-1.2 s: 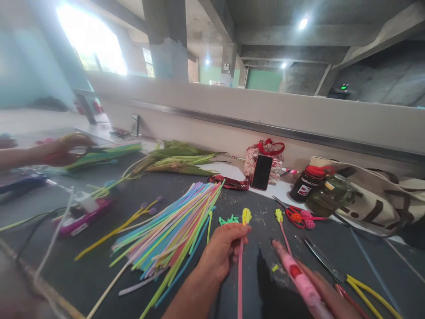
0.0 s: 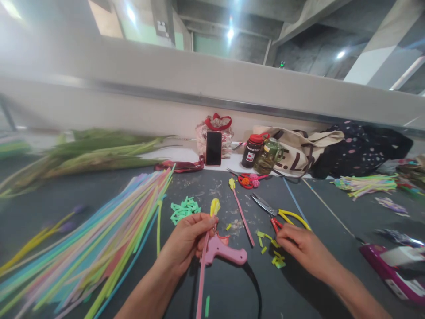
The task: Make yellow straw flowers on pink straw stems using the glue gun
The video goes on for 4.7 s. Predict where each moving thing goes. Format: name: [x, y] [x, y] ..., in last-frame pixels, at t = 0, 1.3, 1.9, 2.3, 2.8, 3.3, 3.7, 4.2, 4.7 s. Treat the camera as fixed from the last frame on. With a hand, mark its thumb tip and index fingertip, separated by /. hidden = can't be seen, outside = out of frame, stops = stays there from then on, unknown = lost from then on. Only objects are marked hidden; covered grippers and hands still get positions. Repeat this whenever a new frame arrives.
yellow flower on pink straw stem: [207, 241] [215, 249] [216, 248] [216, 248] [216, 248] [215, 243] [215, 246] [212, 244] [213, 238]
left hand: [218, 218]/[217, 228] [227, 234]/[225, 242] [225, 236]/[225, 240] [224, 235]/[224, 239] [222, 234]/[225, 239] [223, 228]/[221, 235] [226, 230]/[222, 237] [221, 229]/[220, 235] [224, 226]/[218, 230]
right hand: [279, 239]/[281, 250] [232, 223]/[228, 225] [231, 225]/[227, 227] [232, 224]/[228, 225] [228, 225]/[224, 227] [238, 218]/[236, 217] [231, 215]/[228, 204] [232, 210]/[227, 206] [232, 211]/[225, 212]

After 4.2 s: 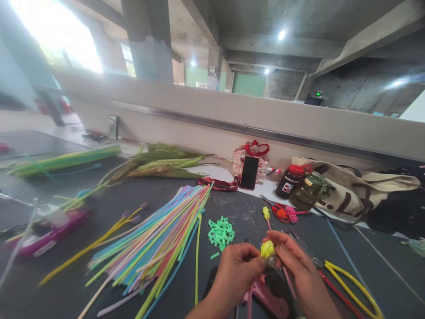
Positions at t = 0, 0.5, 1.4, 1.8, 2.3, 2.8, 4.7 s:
yellow flower on pink straw stem: [254, 277] [257, 271] [259, 259] [253, 263] [236, 253] [242, 254] [231, 248]
pink glue gun: [264, 295] [264, 295] [264, 295] [264, 295] [248, 278] hidden [256, 290]
left hand: [265, 263]/[263, 269] [272, 260]/[261, 263] [260, 248]/[261, 252] [257, 243]/[255, 256] [241, 233]/[242, 237] [246, 238]/[245, 249] [235, 225]/[232, 236]
right hand: [276, 244]/[269, 238] [277, 246]/[267, 244] [257, 261]/[256, 275] [277, 254]/[274, 268] [265, 300]/[252, 272] unknown

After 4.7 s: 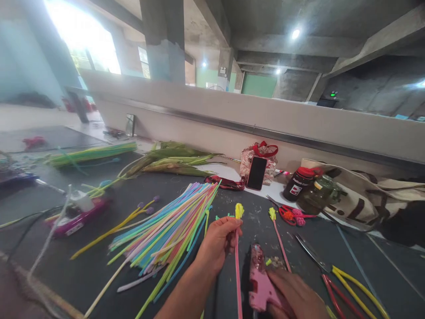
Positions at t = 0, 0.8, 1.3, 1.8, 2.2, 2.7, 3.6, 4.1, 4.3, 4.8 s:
yellow flower on pink straw stem: [237, 243] [252, 257] [256, 258] [257, 259] [258, 259] [257, 261] [257, 261] [259, 255] [261, 256] [262, 257]
short yellow straw piece: [268, 262] [272, 249] [275, 239] [266, 242] [263, 241] [261, 241] [262, 241] hidden hidden hidden
left hand: [241, 221]/[238, 231] [258, 241]/[255, 249] [262, 244]/[258, 255] [263, 246]/[260, 255] [263, 248]/[259, 256] [262, 249]/[259, 255] [262, 250]/[259, 258] [262, 240]/[259, 248] [266, 244]/[259, 251] [269, 247]/[264, 253]
right hand: [268, 305]/[263, 280] [272, 257]/[269, 266] [278, 237]/[274, 237] [270, 243]/[267, 246] [269, 242]/[265, 243] [269, 243]/[265, 242] [271, 242]/[264, 238] [270, 241]/[267, 235] [265, 245]/[262, 244] [265, 246]/[263, 246]

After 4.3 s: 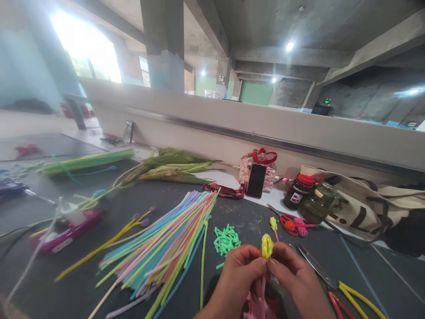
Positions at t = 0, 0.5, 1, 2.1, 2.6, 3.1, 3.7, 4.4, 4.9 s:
yellow flower on pink straw stem: [264, 275] [266, 276] [262, 278] [265, 279] [260, 282] [262, 279] [254, 266] [264, 268] [262, 269]
left hand: [270, 261]/[262, 268] [273, 264]/[268, 271] [266, 262]/[266, 274] [271, 269]/[271, 275] [273, 261]/[270, 268] [268, 263]/[267, 273] [262, 250]/[260, 258] [263, 253]/[259, 265] [262, 251]/[260, 265]
right hand: [268, 262]/[265, 260] [268, 263]/[266, 262] [281, 260]/[271, 248] [277, 260]/[272, 243] [275, 258]/[272, 245] [280, 256]/[272, 246] [253, 261]/[253, 267] [262, 269]/[260, 279] [260, 269]/[258, 277]

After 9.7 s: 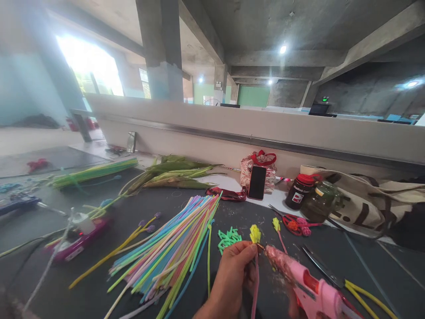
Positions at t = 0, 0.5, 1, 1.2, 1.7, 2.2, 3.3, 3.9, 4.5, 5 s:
yellow flower on pink straw stem: [257, 263] [257, 263] [247, 258] [240, 255] [261, 275] [266, 284] [275, 287] [275, 290] [274, 290] [282, 297]
pink glue gun: hidden hidden [318, 283] [274, 296] [277, 317] stops
short yellow straw piece: hidden hidden hidden hidden hidden hidden [291, 274] [283, 269] [286, 270] hidden
left hand: [257, 245]/[258, 260] [258, 245]/[258, 259] [248, 236]/[249, 240] [244, 234]/[245, 235] [266, 253]/[267, 257] [273, 263]/[275, 268] [279, 269]/[283, 287] [282, 269]/[284, 293] [280, 274]/[277, 286] [288, 291]/[287, 311]

